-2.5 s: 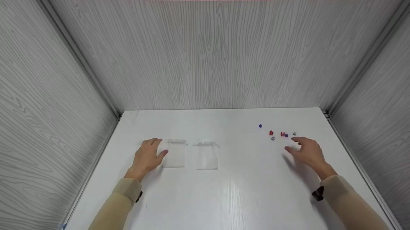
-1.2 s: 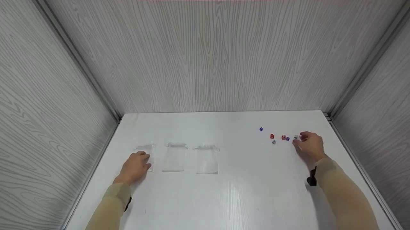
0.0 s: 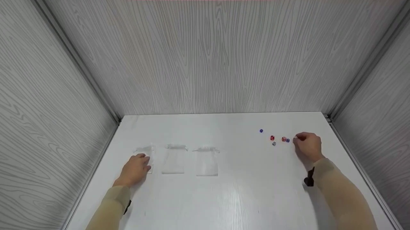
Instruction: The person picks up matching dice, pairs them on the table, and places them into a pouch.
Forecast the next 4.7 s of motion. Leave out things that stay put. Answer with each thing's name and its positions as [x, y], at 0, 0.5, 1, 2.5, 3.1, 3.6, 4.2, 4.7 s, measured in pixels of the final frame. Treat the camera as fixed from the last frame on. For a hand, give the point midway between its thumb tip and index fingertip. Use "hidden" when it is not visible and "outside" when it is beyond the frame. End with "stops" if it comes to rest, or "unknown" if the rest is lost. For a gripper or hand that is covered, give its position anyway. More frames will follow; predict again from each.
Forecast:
white die: [296, 138] [276, 138] [254, 151] [246, 162] stops
white die: [274, 144] [274, 144] [274, 144] [274, 144] [274, 144] [274, 143] [273, 142] [258, 149]
right hand: [292, 135] [274, 135] [251, 148] [251, 149] [272, 140] [271, 140] [269, 140] [255, 147]

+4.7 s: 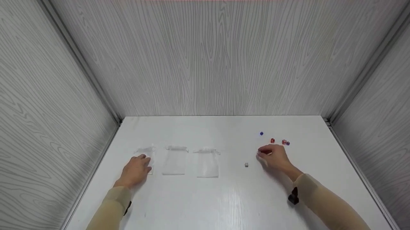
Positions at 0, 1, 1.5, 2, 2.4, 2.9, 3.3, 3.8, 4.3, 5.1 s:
white die: [259, 151] [250, 164] stops
sheer white drawstring pouch: [144, 158] [144, 158] [145, 158] [149, 154] [161, 145] [184, 141] [204, 142] [211, 148] [213, 148] [218, 151]
left hand: [148, 160] [147, 160] [146, 161] [146, 154] [155, 144] [177, 141] [196, 143] [208, 150] [210, 148] [208, 140]
right hand: [256, 149] [246, 162] [248, 160] [248, 153] [233, 148] [219, 143] [211, 140] [212, 141] [218, 137] [224, 138]

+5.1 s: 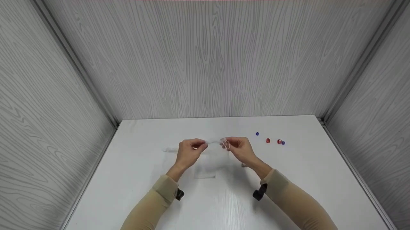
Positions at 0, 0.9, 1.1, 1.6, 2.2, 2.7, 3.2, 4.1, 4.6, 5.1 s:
sheer white drawstring pouch: [214, 151] [217, 149] [218, 148] [220, 147] [221, 148] [221, 148] [214, 149] [204, 149] stops
left hand: [204, 141] [209, 140] [212, 138] [213, 138] [215, 140] [213, 140] [206, 142] [196, 142] stops
right hand: [220, 139] [222, 138] [221, 137] [223, 136] [221, 139] [225, 138] [227, 140] [243, 162] [244, 161] [243, 156]

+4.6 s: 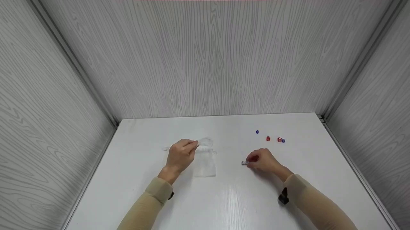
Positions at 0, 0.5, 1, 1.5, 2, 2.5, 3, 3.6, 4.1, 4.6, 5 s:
white die: [247, 162] [245, 156] [238, 148] [224, 144] [214, 151] [203, 159] stops
sheer white drawstring pouch: [204, 148] [205, 148] [207, 149] stops
left hand: [196, 141] [197, 142] [200, 142] [205, 142] [206, 141] [204, 141] stops
right hand: [244, 160] [243, 154] [235, 145] [221, 141] [216, 139] [228, 138] [236, 142] [240, 155] stops

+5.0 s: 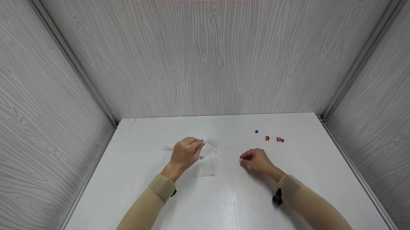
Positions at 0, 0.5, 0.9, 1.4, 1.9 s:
white die: [242, 160] [235, 148] [226, 141] [221, 140] hidden
right hand: [238, 157] [231, 145] [223, 139] [217, 138] [219, 138]

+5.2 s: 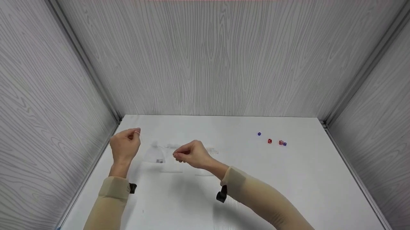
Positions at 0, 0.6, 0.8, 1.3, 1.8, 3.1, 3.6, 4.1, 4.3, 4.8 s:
sheer white drawstring pouch: [154, 154] [151, 163] [152, 163] [151, 163] [146, 166] [148, 161] [145, 159] stops
left hand: [136, 127] [133, 138] [133, 141] [139, 146] [139, 153] [139, 156] [137, 153] [132, 148] [135, 143] [175, 147]
right hand: [172, 152] [166, 155] [164, 157] [157, 158] [153, 162] [156, 160] [154, 150] [178, 154] [203, 151] [262, 140]

